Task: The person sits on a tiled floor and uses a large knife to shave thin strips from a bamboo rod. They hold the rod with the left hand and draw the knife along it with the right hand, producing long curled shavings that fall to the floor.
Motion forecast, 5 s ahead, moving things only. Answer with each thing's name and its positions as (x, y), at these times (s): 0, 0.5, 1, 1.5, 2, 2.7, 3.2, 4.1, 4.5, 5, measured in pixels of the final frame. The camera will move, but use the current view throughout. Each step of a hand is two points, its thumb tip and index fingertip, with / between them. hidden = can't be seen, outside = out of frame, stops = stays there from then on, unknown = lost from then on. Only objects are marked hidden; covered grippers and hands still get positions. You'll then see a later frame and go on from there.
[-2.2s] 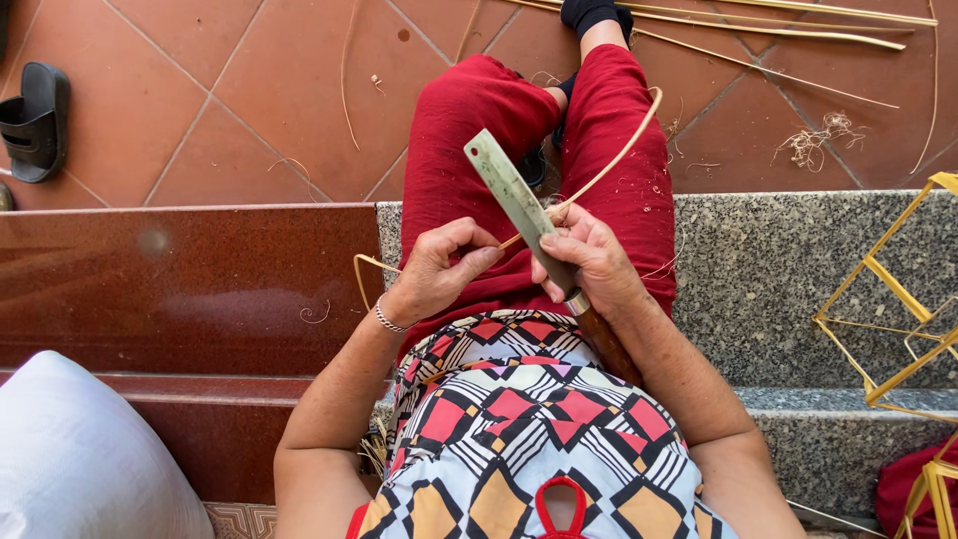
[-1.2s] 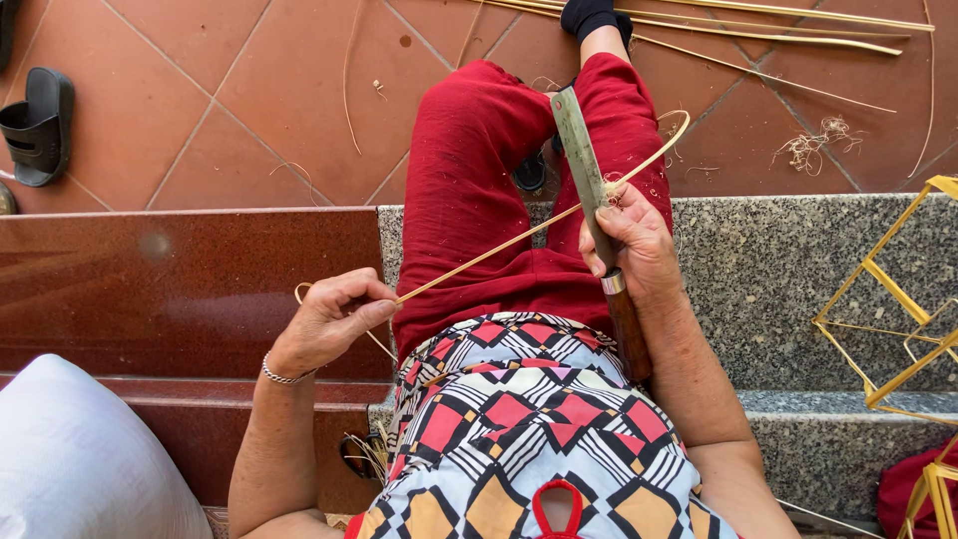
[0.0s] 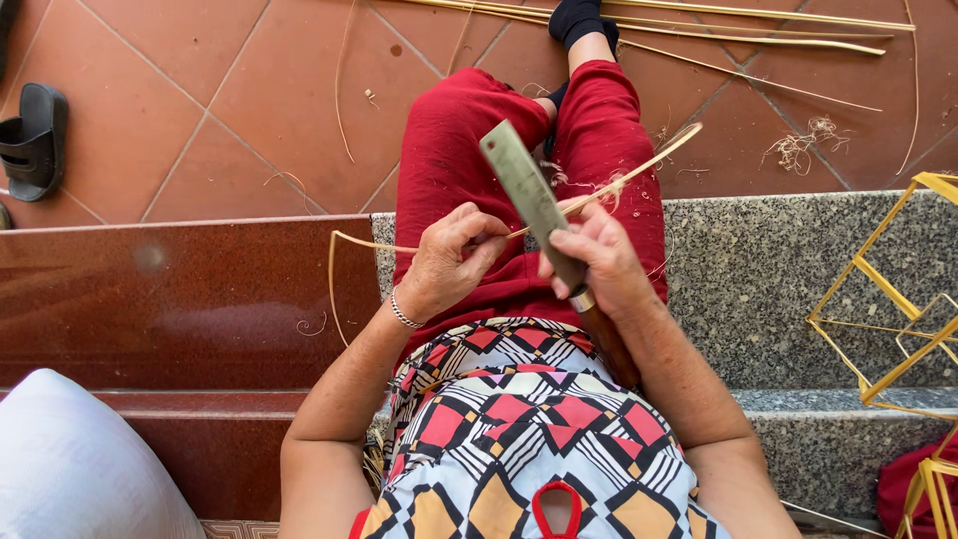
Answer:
large knife with wooden handle: (560, 252) (570, 248) (574, 242) (601, 231) (556, 242) (581, 238) (605, 234) (750, 207) (638, 248) (578, 261)
long thin bamboo strip: (479, 243) (467, 266) (427, 288) (373, 294) (425, 250) (448, 276) (397, 295) (340, 281) (378, 267) (420, 251)
left hand: (503, 241)/(503, 233) (466, 272)/(468, 265) (416, 300)/(419, 290) (359, 305)/(363, 297) (490, 255)/(490, 239) (451, 282)/(449, 278) (394, 302)/(395, 300) (399, 235)/(397, 230) (465, 222)/(462, 217) (499, 230)/(495, 215)
right hand: (559, 231)/(552, 214) (570, 225)/(561, 214) (575, 216)/(570, 208) (602, 203)/(599, 191) (556, 224)/(558, 202) (583, 215)/(582, 196) (609, 211)/(608, 190) (772, 179)/(759, 183) (647, 234)/(613, 182) (577, 240)/(559, 200)

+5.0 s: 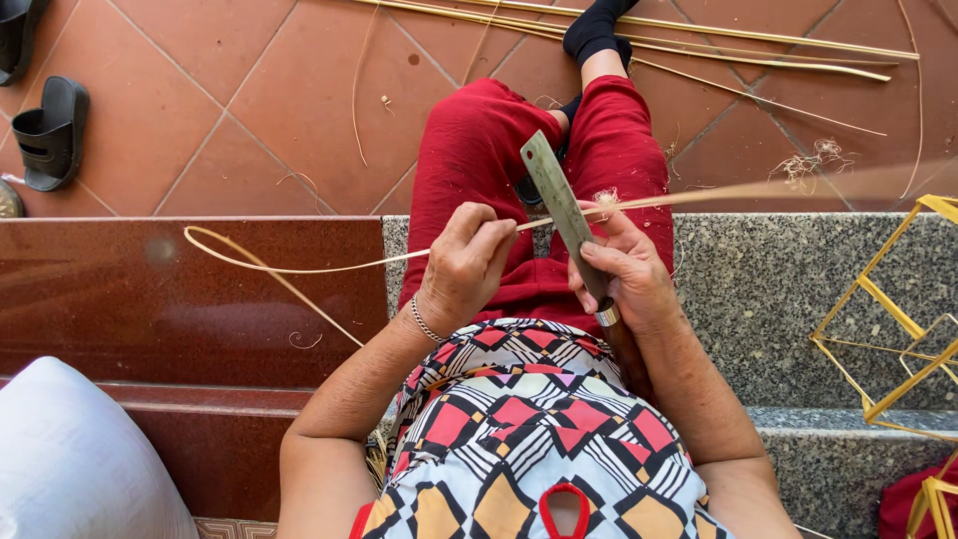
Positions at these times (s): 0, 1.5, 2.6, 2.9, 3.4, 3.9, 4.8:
large knife with wooden handle: (588, 266) (627, 251) (597, 257) (630, 257) (692, 255) (667, 276) (774, 259)
long thin bamboo strip: (434, 250) (460, 282) (390, 270) (344, 292) (320, 198) (353, 185) (398, 185)
left hand: (513, 233)/(511, 218) (454, 289)/(462, 284) (560, 238)/(562, 230) (536, 247)/(544, 242) (520, 228)/(524, 225) (520, 221)/(521, 225) (498, 196)/(497, 191)
right hand: (589, 246)/(572, 207) (629, 222)/(637, 198) (600, 236)/(608, 211) (633, 230)/(640, 206) (710, 242)/(681, 202) (719, 236)/(641, 202) (847, 231)/(788, 186)

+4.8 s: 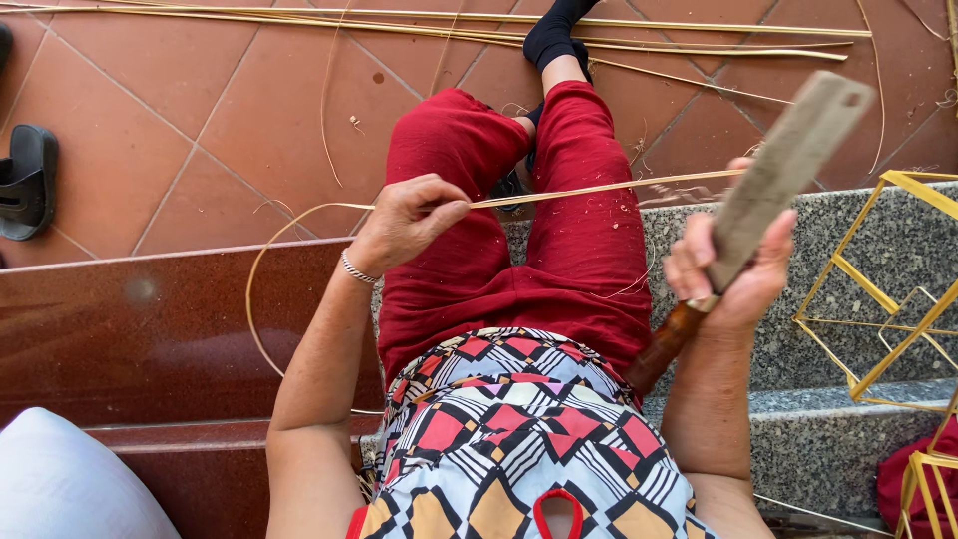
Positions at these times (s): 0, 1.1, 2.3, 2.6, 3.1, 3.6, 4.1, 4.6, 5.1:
large knife with wooden handle: (737, 247) (705, 241) (618, 244) (604, 257) (594, 254) (598, 259) (598, 261) (597, 264) (600, 270)
long thin bamboo strip: (367, 207) (367, 176) (317, 213) stops
left hand: (467, 208)/(466, 203) (509, 219)/(507, 170) (549, 238)/(552, 238) (545, 238)/(552, 236) (542, 235)/(546, 234) (541, 232)/(551, 229) (545, 233)/(553, 232) (547, 243)/(546, 244) (539, 241)/(544, 253)
right hand: (801, 213)/(741, 175) (759, 218)/(687, 182) (641, 245)/(601, 198) (643, 252)/(569, 215) (634, 257)/(560, 218) (640, 265)/(558, 240) (642, 267)/(557, 252) (636, 268)/(553, 249) (639, 284)/(559, 243)

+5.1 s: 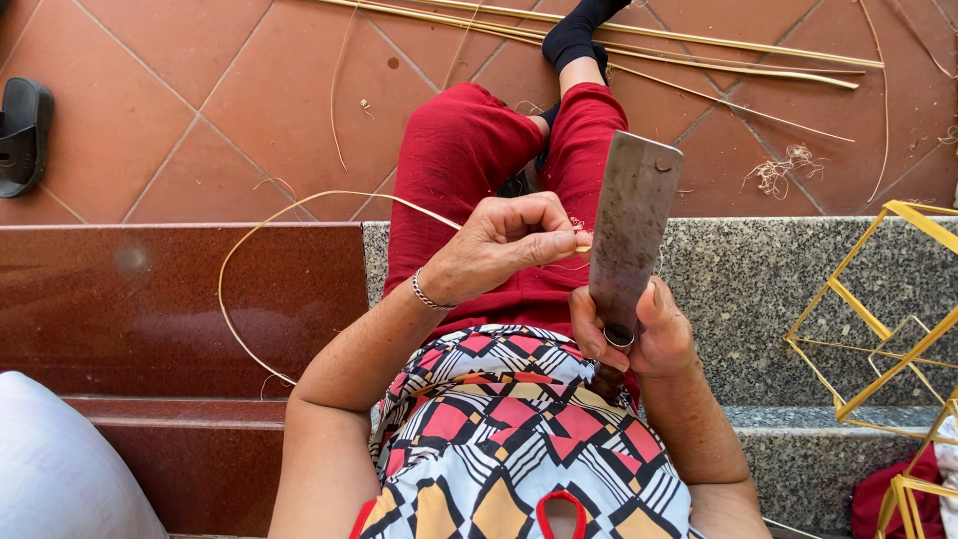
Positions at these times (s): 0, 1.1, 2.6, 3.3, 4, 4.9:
long thin bamboo strip: (341, 192) (349, 194) (369, 200) (384, 200) (408, 213) (435, 232)
left hand: (563, 238)/(565, 251) (576, 253)/(562, 249) (565, 259)/(563, 258) (552, 270)/(555, 257) (573, 280)/(573, 268) (567, 281)/(573, 263)
right hand: (662, 290)/(579, 242) (655, 289)/(578, 241) (661, 301)/(581, 250) (669, 311)/(589, 249) (637, 304)/(574, 262) (636, 305)/(577, 253)

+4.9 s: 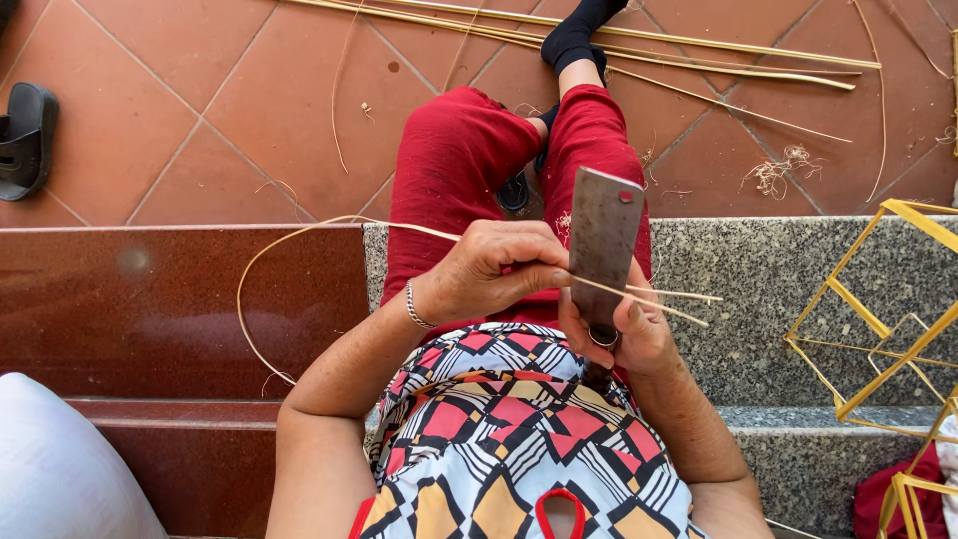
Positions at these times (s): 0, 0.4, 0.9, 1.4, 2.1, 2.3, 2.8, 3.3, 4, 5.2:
large knife with wooden handle: (602, 277) (638, 280) (605, 283) (625, 275) (607, 267) (614, 264) (609, 265) (599, 267) hidden (641, 249)
long thin bamboo strip: (434, 232) (443, 235) (473, 250) (516, 251) (539, 258) (546, 257) (553, 266) (547, 278) (408, 290) (491, 260)
left hand: (566, 280)/(571, 262) (544, 269)/(546, 259) (566, 285)/(567, 274) (547, 268)/(544, 260) (552, 269)/(551, 260) (542, 262)/(536, 258) (555, 270)/(547, 268) (540, 286)/(551, 272) (417, 499)/(438, 477) (514, 316)/(528, 308)
right hand: (635, 303)/(576, 253) (664, 313)/(574, 261) (633, 309)/(570, 269) (659, 299)/(565, 259) (638, 290)/(570, 250) (650, 288)/(557, 250) (641, 279)/(564, 258) (642, 260)/(559, 285) outside/(482, 532) (685, 249)/(592, 256)

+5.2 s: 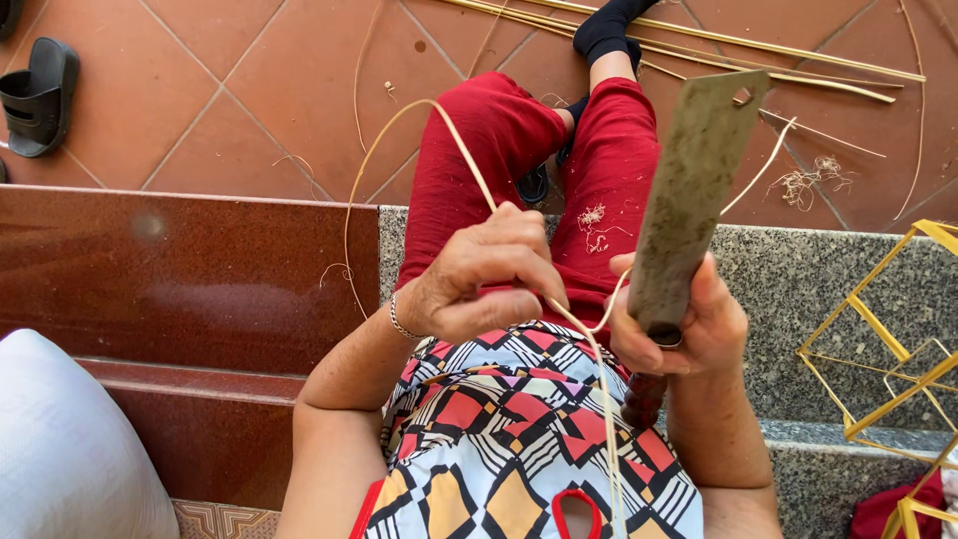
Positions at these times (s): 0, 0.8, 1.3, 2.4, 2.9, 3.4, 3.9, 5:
large knife with wooden handle: (671, 255) (615, 236) (849, 345) (615, 201) (609, 199) (611, 180) (671, 165) (667, 175)
long thin bamboo strip: (516, 255) (516, 216) (477, 229) (522, 189) (518, 194) (514, 210) (522, 192) (597, 154)
left hand: (539, 313)/(553, 306) (516, 281)/(519, 277) (512, 248)/(510, 251) (544, 242)/(536, 244) (543, 237)/(536, 244) (557, 241)/(556, 244) (551, 202)/(555, 208) (587, 165)/(596, 153)
right hand: (716, 258)/(619, 257) (645, 196)/(579, 196) outside/(864, 242) (651, 162)/(574, 199) (636, 146)/(573, 173) (634, 149)/(577, 175) (706, 119)/(617, 126) (725, 141)/(622, 194)

